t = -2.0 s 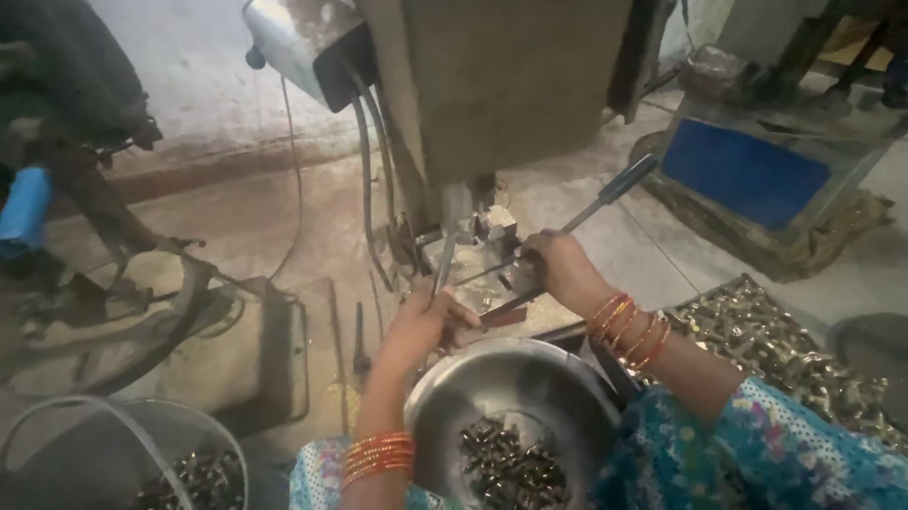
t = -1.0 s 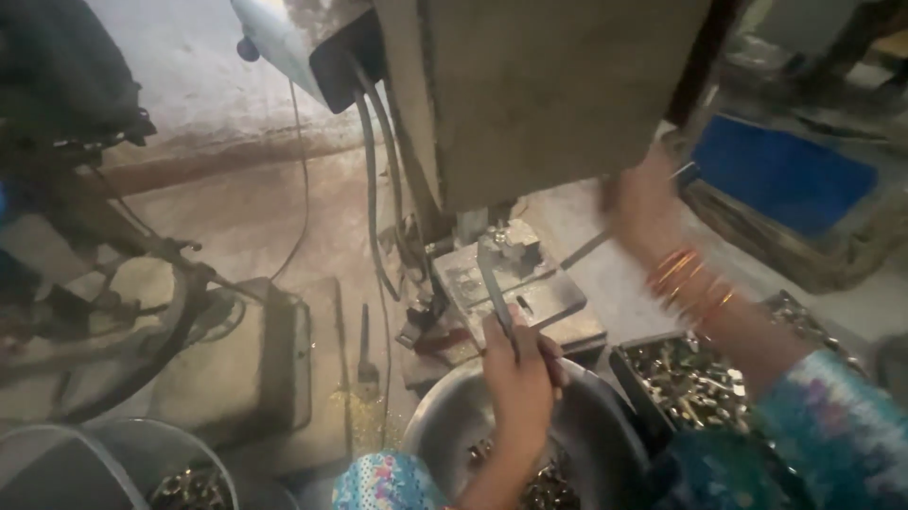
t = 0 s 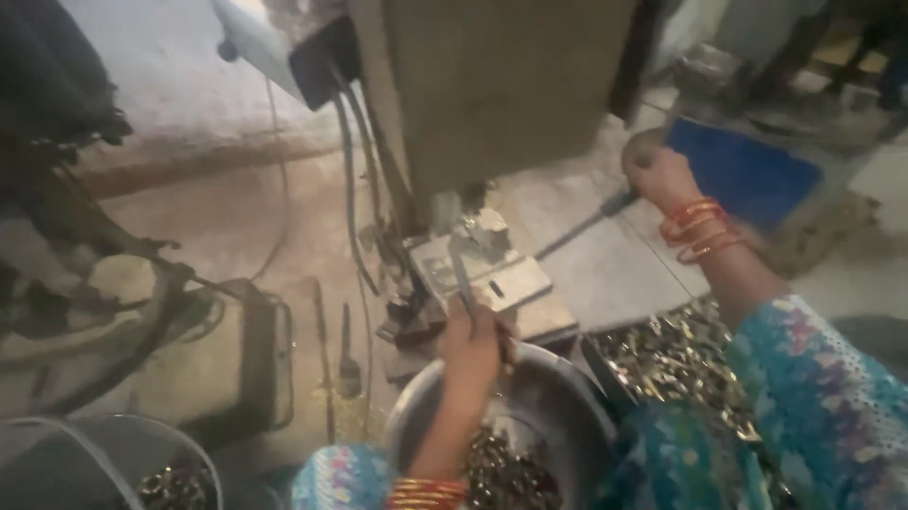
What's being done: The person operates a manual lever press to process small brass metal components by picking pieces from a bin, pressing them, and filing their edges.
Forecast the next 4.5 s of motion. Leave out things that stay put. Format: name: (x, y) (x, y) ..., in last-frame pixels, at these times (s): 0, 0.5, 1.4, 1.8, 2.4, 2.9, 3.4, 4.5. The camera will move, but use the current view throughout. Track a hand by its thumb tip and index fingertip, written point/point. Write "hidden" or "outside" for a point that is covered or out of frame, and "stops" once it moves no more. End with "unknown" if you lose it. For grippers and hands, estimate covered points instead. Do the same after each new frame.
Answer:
steel clamp lever: (465, 290) (449, 290) (449, 290) (449, 291) (484, 298) (470, 287) (457, 290) (438, 294)
press feed handle with knob: (641, 153) hidden hidden hidden hidden (638, 183) (627, 176) hidden
small brass piece: hidden hidden (526, 278) (518, 284) (472, 230) (472, 230) (472, 230) hidden
left hand: (479, 303)/(499, 322) (457, 317)/(463, 305) (459, 311)/(464, 308) (454, 308)/(461, 309) (507, 308)/(511, 309) (487, 301)/(491, 287) (475, 301)/(491, 313) (444, 312)/(453, 310)
right hand: (629, 165)/(633, 161) (639, 335)/(641, 339) (545, 295)/(533, 284) (535, 288)/(527, 279) (516, 236)/(524, 209) (639, 178)/(651, 176) (615, 176)/(623, 181) (677, 329)/(683, 321)

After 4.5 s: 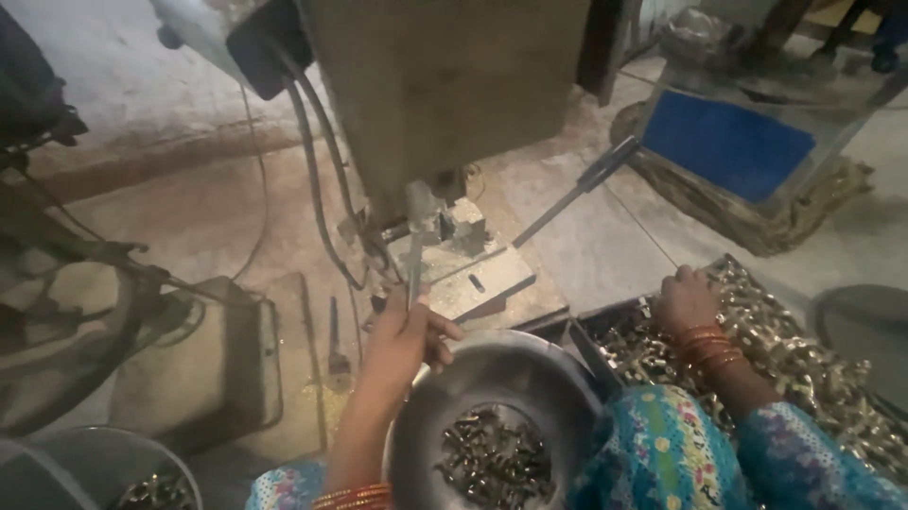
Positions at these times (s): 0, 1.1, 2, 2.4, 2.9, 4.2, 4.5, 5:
steel clamp lever: (414, 280) (420, 284) (437, 288) (445, 285) (425, 268) (412, 276) stops
press feed handle with knob: hidden hidden hidden (584, 130) (615, 160) hidden hidden hidden
small brass piece: hidden hidden hidden hidden hidden hidden (628, 285) (494, 246)
left hand: (420, 298)/(431, 296) (431, 301)/(439, 303) (460, 296)/(467, 301) (462, 291)/(473, 297) (437, 280)/(447, 270) (415, 301)/(432, 301) (420, 300)/(432, 291) (425, 290)/(432, 291)
right hand: (659, 301)/(665, 293) (458, 253)/(446, 239) (456, 246)/(450, 225) (583, 116)/(591, 106) (621, 161)/(619, 168) (644, 307)/(651, 298) (624, 287)/(639, 283) (503, 262)/(495, 240)

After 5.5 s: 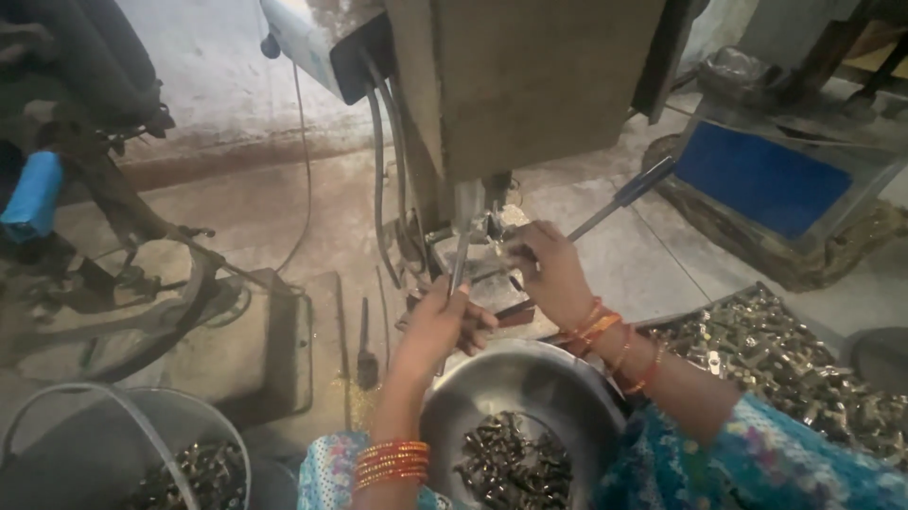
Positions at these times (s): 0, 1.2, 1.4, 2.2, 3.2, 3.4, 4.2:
steel clamp lever: (457, 273) (474, 268) (471, 277) (456, 273) (453, 267) (452, 270) (481, 285)
small brass piece: (499, 244) (477, 226) (477, 226) hidden hidden hidden hidden
small brass piece: hidden hidden hidden hidden (637, 280) (591, 255) (482, 222)
left hand: (463, 286)/(470, 287) (484, 279)/(489, 272) (483, 284)/(491, 283) (459, 296)/(464, 285) (458, 286)/(469, 288) (456, 290)/(464, 289) (504, 300)/(518, 312)
right hand: (515, 260)/(510, 250) (636, 206)/(638, 203) (623, 190)/(629, 187) (673, 345)/(666, 342) (651, 277)/(635, 270) (591, 266)/(587, 247) (500, 234)/(513, 207)

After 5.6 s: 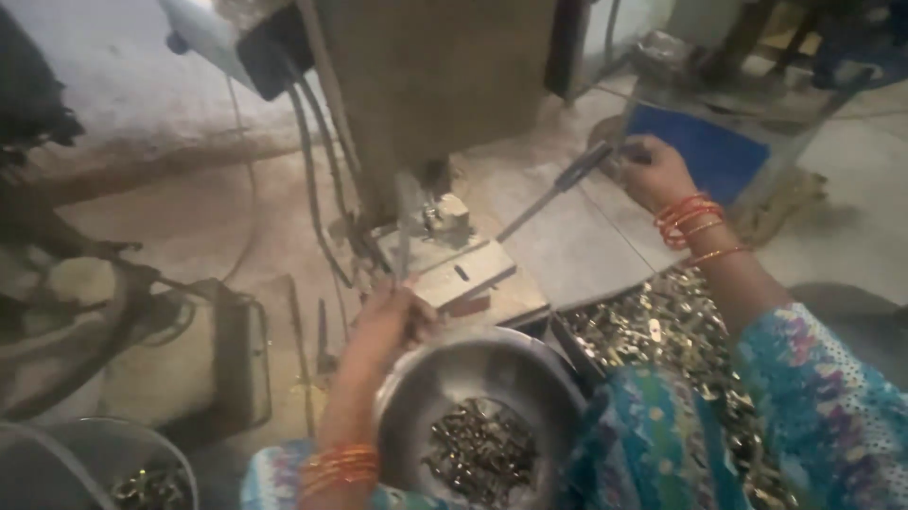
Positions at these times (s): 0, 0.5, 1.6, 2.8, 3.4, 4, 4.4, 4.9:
steel clamp lever: (403, 262) (397, 268) (434, 293) (419, 295) (405, 291) stops
left hand: (410, 282)/(421, 298) (404, 294)/(413, 285) (455, 300)/(462, 305) (429, 305)/(457, 329) (411, 307)/(419, 311) (414, 308)/(422, 309) (414, 306)/(419, 305) (415, 304)/(426, 300)
right hand: (625, 162)/(624, 143) (650, 306)/(653, 303) (486, 207)/(489, 181) (583, 164)/(584, 153) (648, 376)/(640, 360) (652, 345)/(651, 341) (629, 368)/(621, 361) (631, 372)/(619, 361)

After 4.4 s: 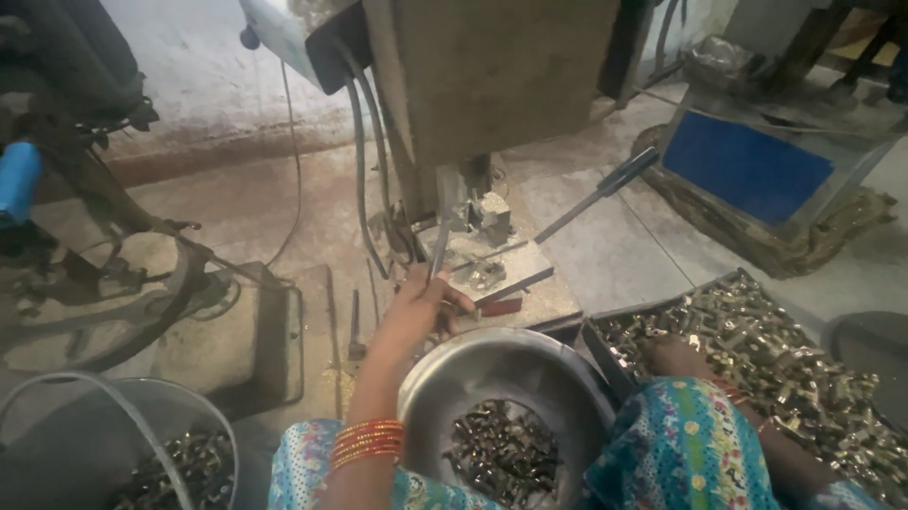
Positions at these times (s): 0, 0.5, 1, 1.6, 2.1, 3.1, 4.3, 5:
steel clamp lever: (437, 255) (438, 253) (441, 252) (430, 261) (430, 261) (435, 253) (460, 255) (454, 235)
small brass piece: hidden hidden hidden hidden hidden (512, 248) (467, 206) (470, 228)
left hand: (442, 273)/(447, 274) (443, 272)/(453, 271) (447, 272)/(454, 273) (506, 296)/(509, 251) (409, 257)/(379, 223) (449, 254)/(453, 262) (471, 257)/(482, 268) (464, 255)/(488, 268)
right hand: (652, 366)/(645, 358) (653, 370)/(643, 358) (651, 371)/(640, 356) (636, 350)/(630, 343) (642, 365)/(635, 353) (514, 259)/(519, 251) (478, 217)/(490, 197) (613, 166)/(611, 165)

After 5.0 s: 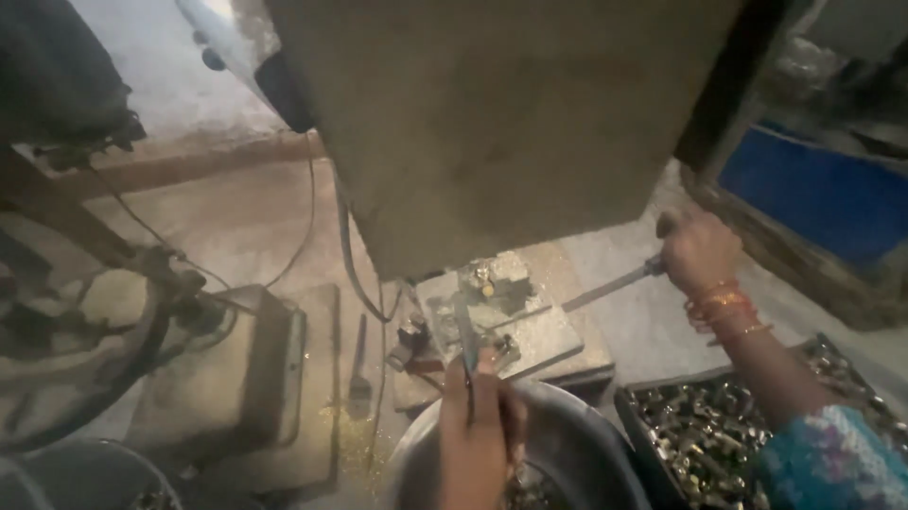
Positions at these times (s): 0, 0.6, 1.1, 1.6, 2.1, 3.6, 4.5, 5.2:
steel clamp lever: (470, 347) (471, 348) (450, 368) (451, 365) (450, 366) (448, 370) (446, 365) (456, 372)
press feed handle with knob: (668, 224) (694, 197) hidden hidden hidden hidden hidden hidden
small brass piece: hidden hidden hidden hidden hidden (569, 338) (547, 332) (537, 343)
left hand: (481, 369)/(510, 386) (486, 346)/(503, 361) (459, 374)/(468, 374) (460, 373)/(467, 376) (458, 378)/(463, 377) (456, 384)/(464, 383) (468, 357)/(482, 341) (481, 381)/(479, 346)
right hand: (668, 235)/(665, 233) (683, 206)/(681, 198) (729, 453)/(735, 403) (736, 463)/(735, 443) (745, 432)/(744, 428) (558, 339)/(562, 327) (546, 346)/(540, 324) (555, 368)/(519, 338)

